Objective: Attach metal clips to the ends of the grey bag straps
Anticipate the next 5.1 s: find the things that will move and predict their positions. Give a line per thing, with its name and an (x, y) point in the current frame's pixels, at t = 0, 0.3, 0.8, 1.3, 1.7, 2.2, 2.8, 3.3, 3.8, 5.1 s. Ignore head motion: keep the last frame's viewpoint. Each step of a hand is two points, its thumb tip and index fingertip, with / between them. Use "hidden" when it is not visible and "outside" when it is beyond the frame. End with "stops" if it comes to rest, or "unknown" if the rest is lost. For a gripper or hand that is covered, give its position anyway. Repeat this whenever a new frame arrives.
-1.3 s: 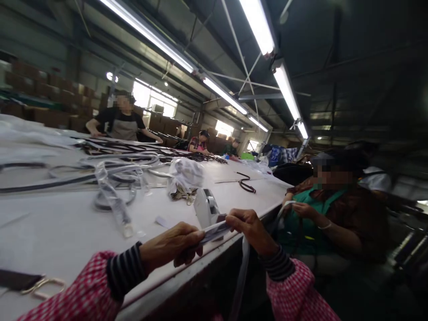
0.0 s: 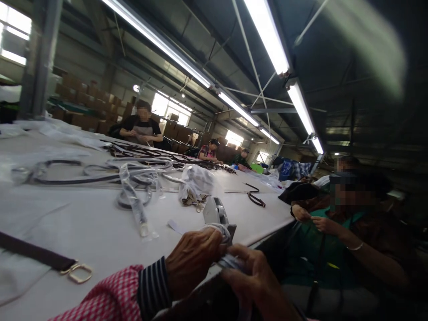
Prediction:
plastic-sleeved bag strap with metal clip: (223, 245) (224, 237) (204, 209) (220, 227) (212, 227) (207, 200) (208, 241) (205, 253) (196, 245) (166, 240)
left hand: (224, 250)/(217, 259) (227, 243)/(215, 254) (210, 195)/(216, 209) (226, 240)/(213, 245) (217, 212)/(216, 236) (211, 201)/(213, 209) (217, 263)/(203, 253) (209, 246)/(192, 261) (202, 217)/(187, 253) (170, 228)/(167, 237)
right hand: (222, 266)/(221, 265) (228, 227)/(228, 236) (198, 255)/(188, 251) (236, 231)/(237, 223) (227, 220)/(219, 235) (194, 248)/(179, 259) (225, 256)/(224, 248) (213, 247)/(209, 259) (207, 254)/(204, 240) (176, 236)/(175, 232)

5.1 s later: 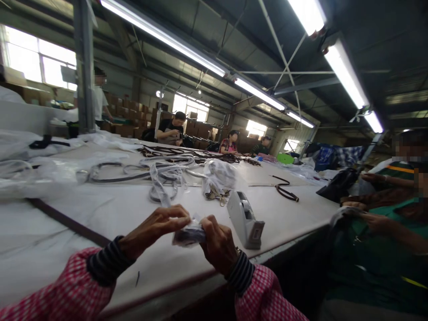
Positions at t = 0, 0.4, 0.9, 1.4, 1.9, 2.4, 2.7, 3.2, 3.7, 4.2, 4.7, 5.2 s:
plastic-sleeved bag strap with metal clip: (189, 235) (186, 250) (188, 250) (186, 255) (183, 239) (182, 236) (180, 237) (159, 219) (161, 222) (164, 225) (162, 227) (166, 225)
white paper strip: (200, 222) (200, 222) (200, 222) (200, 222) (200, 222) (200, 222) (199, 222) (200, 218) (164, 231) (161, 227) (158, 230) (160, 243)
left hand: (192, 224)/(190, 232) (185, 264)/(187, 258) (185, 271)/(178, 269) (178, 270)/(178, 267) (182, 257)/(183, 248) (179, 254)/(182, 247) (180, 251)/(172, 253) (164, 211)/(166, 217) (163, 209)/(171, 213) (167, 216)/(168, 223) (167, 217)/(168, 227) (172, 222)/(168, 230)
right hand: (199, 231)/(198, 226) (193, 254)/(187, 244) (206, 278)/(205, 267) (206, 245)/(189, 242) (188, 255)/(183, 250) (189, 249)/(182, 246) (203, 225)/(203, 223) (210, 223)/(209, 224) (181, 233)/(185, 242) (170, 224)/(176, 237) (172, 225)/(174, 236) (182, 242)/(170, 240)

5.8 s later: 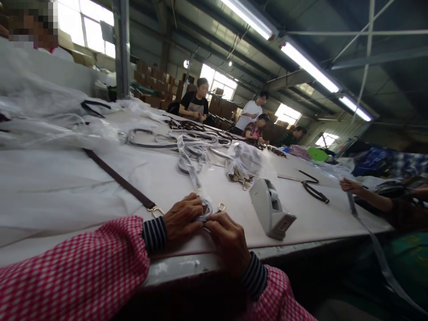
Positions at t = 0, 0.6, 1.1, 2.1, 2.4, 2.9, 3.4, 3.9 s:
plastic-sleeved bag strap with metal clip: (205, 212) (200, 212) (194, 220) (202, 215) (202, 217) (203, 220) (203, 215) (207, 210)
left hand: (206, 220)/(198, 225) (203, 213)/(203, 210) (204, 208)/(197, 205) (204, 227)/(201, 222) (203, 228)/(206, 222) (203, 229)/(207, 222) (208, 229)/(212, 224) (207, 225)/(206, 224)
right hand: (208, 225)/(202, 228) (206, 219)/(204, 223) (203, 216)/(201, 213) (203, 217)/(204, 217) (200, 217)/(208, 216) (203, 216)/(204, 218) (204, 221)/(197, 218) (209, 229)/(204, 229)

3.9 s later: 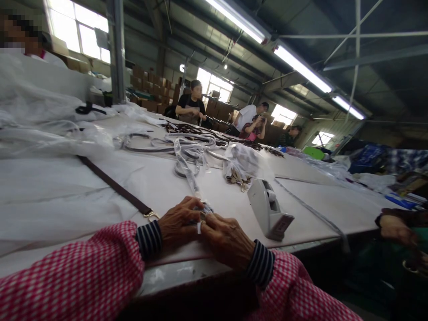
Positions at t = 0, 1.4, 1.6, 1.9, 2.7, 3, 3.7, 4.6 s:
plastic-sleeved bag strap with metal clip: (205, 214) (205, 215) (205, 218) (207, 219) (223, 201) (225, 204) (223, 204) (220, 201)
white paper strip: (199, 227) (200, 226) (201, 228) (202, 227) (226, 202) (227, 204) (225, 203) (223, 199)
piece of clear tape: hidden hidden hidden (291, 210) (295, 214) (294, 232) (245, 216) (224, 202)
right hand: (207, 233)/(202, 234) (197, 235)/(201, 225) (203, 240)/(205, 225) (289, 212)/(285, 211) (297, 212)/(300, 219) (299, 227)/(298, 235) (248, 215)/(252, 225) (225, 199)/(231, 210)

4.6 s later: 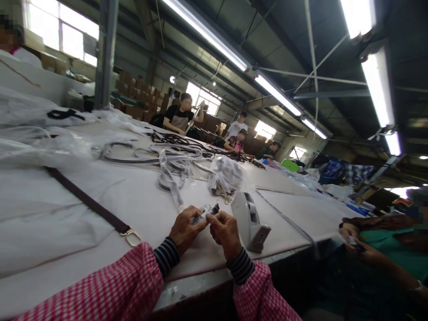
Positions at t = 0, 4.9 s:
left hand: (207, 219)/(204, 224) (260, 237)/(249, 239)
right hand: (208, 213)/(214, 224) outside

